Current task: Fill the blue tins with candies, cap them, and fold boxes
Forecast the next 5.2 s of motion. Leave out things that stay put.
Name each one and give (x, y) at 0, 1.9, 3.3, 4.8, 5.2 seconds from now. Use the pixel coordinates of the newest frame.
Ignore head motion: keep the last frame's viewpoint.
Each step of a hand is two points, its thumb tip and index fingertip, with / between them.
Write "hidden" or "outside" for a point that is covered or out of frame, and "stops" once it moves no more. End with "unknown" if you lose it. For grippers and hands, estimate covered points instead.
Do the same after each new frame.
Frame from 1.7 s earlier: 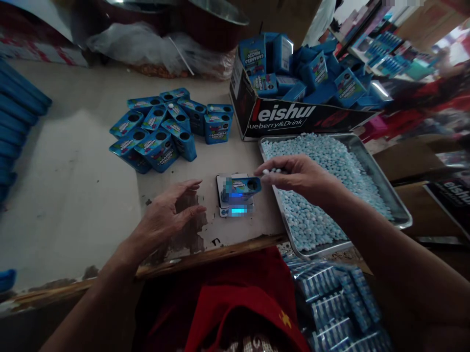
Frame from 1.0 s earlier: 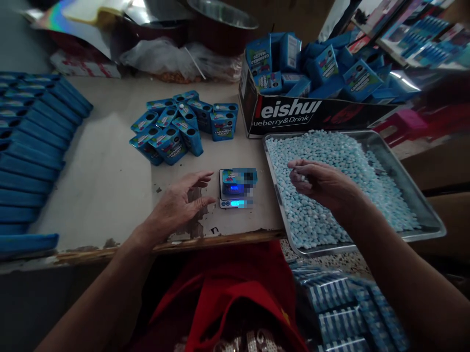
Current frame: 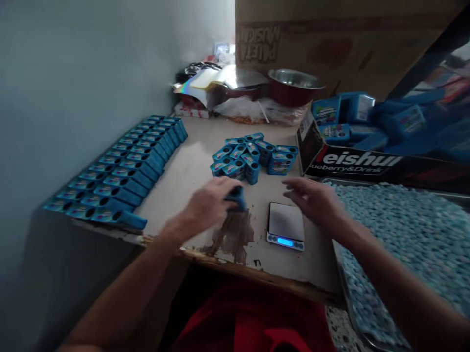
blue candy tin: (235, 198) hidden (165, 214) stops
blue candy tin: (234, 170) (234, 170) (234, 170) (292, 211) (292, 212)
right hand: (287, 193)/(282, 185) (349, 244)/(346, 238) (313, 209)/(297, 209) (315, 207)/(315, 209) (313, 208)/(306, 211)

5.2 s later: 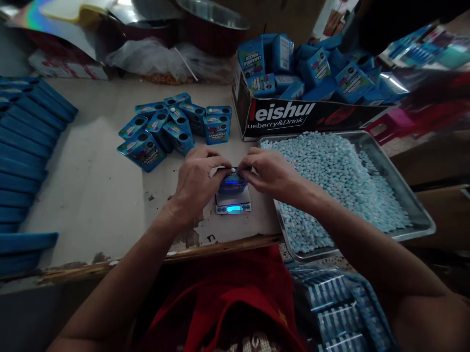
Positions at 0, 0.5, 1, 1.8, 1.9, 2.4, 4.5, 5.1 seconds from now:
blue candy tin: (178, 137) (178, 137) (178, 137) (178, 137) (178, 137) (178, 137) (221, 166) (238, 175)
left hand: (232, 169)/(233, 168) (205, 170)/(202, 169) (198, 185)/(197, 180) (187, 182)/(184, 173) stops
right hand: (246, 171)/(241, 175) (259, 168)/(247, 167) (293, 198)/(293, 196) (245, 177)/(238, 172) (242, 176)/(239, 171) (289, 180)/(288, 169) (233, 169)/(236, 169) (285, 192)/(281, 181)

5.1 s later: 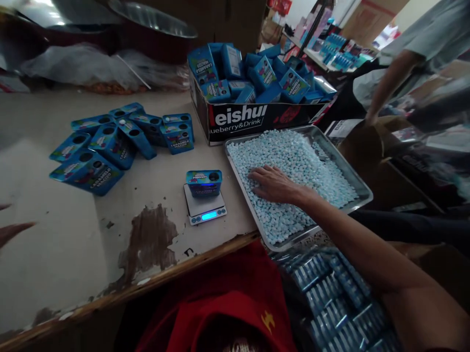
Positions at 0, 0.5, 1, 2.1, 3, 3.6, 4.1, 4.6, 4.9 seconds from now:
blue candy tin: (204, 183) (204, 183) (204, 183) (170, 186) (71, 219) outside stops
blue candy tin: (178, 138) (178, 138) (178, 138) (178, 138) (199, 188) stops
right hand: (256, 190)/(251, 180) (270, 177)/(272, 173) (227, 176)/(228, 170) (185, 130)/(186, 133) (205, 189)/(207, 190) (269, 172)/(271, 161) (224, 170)/(226, 172) (213, 178)/(208, 179) (212, 174)/(208, 182)

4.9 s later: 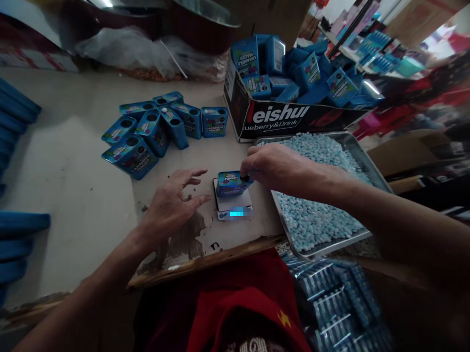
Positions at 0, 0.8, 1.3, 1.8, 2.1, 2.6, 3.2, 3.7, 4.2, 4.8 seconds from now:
left hand: (211, 196)/(207, 171) (200, 191)/(196, 169) (200, 186)/(193, 164) (218, 193)/(210, 167) (204, 194)/(199, 171) (196, 194)/(194, 172) (220, 179)/(217, 172) (209, 177)/(206, 168) (224, 179)/(222, 172) (236, 172)/(236, 172)
right hand: (252, 173)/(245, 180) (287, 191)/(283, 183) (294, 185)/(294, 181) (285, 178)/(286, 174) (256, 177)/(254, 176) (246, 179)/(243, 173) (264, 163)/(262, 163) (241, 238)/(239, 237) (266, 223)/(262, 221) (274, 171)/(269, 165)

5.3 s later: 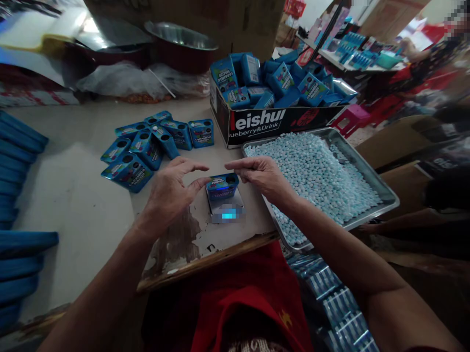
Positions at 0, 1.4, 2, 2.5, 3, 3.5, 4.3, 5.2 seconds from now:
blue candy tin: (222, 187) (117, 184) outside outside (20, 226) stops
blue candy tin: (128, 172) hidden (134, 177) (220, 197) (221, 192) stops
left hand: (210, 178)/(209, 169) (135, 186)/(130, 167) (11, 224)/(21, 206) (39, 231)/(27, 206) (153, 215)/(153, 204) (186, 205)/(187, 192) (184, 211)/(187, 197) (182, 208)/(185, 195)
right hand: (236, 173)/(225, 167) (199, 156)/(193, 156) (148, 171)/(154, 174) (237, 203)/(231, 199) (269, 184)/(266, 171) (239, 177)/(238, 173) (231, 183)/(223, 187) (282, 200)/(273, 189)

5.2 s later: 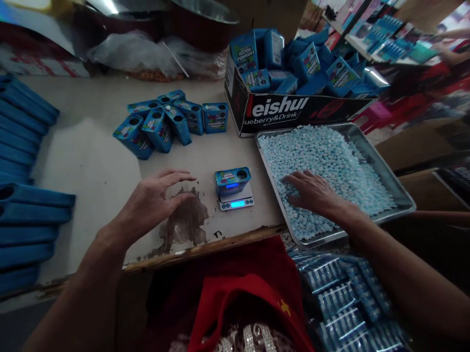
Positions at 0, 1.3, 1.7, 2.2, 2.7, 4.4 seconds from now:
left hand: (194, 192)/(197, 180) (194, 195)/(194, 175) (191, 194)/(193, 174) (206, 189)/(205, 170) (213, 190)/(210, 167) (77, 201)/(79, 174)
right hand: (293, 194)/(284, 182) (249, 172)/(242, 170) (250, 165)/(248, 164) (289, 175)/(292, 166) (270, 154)/(266, 157) unknown

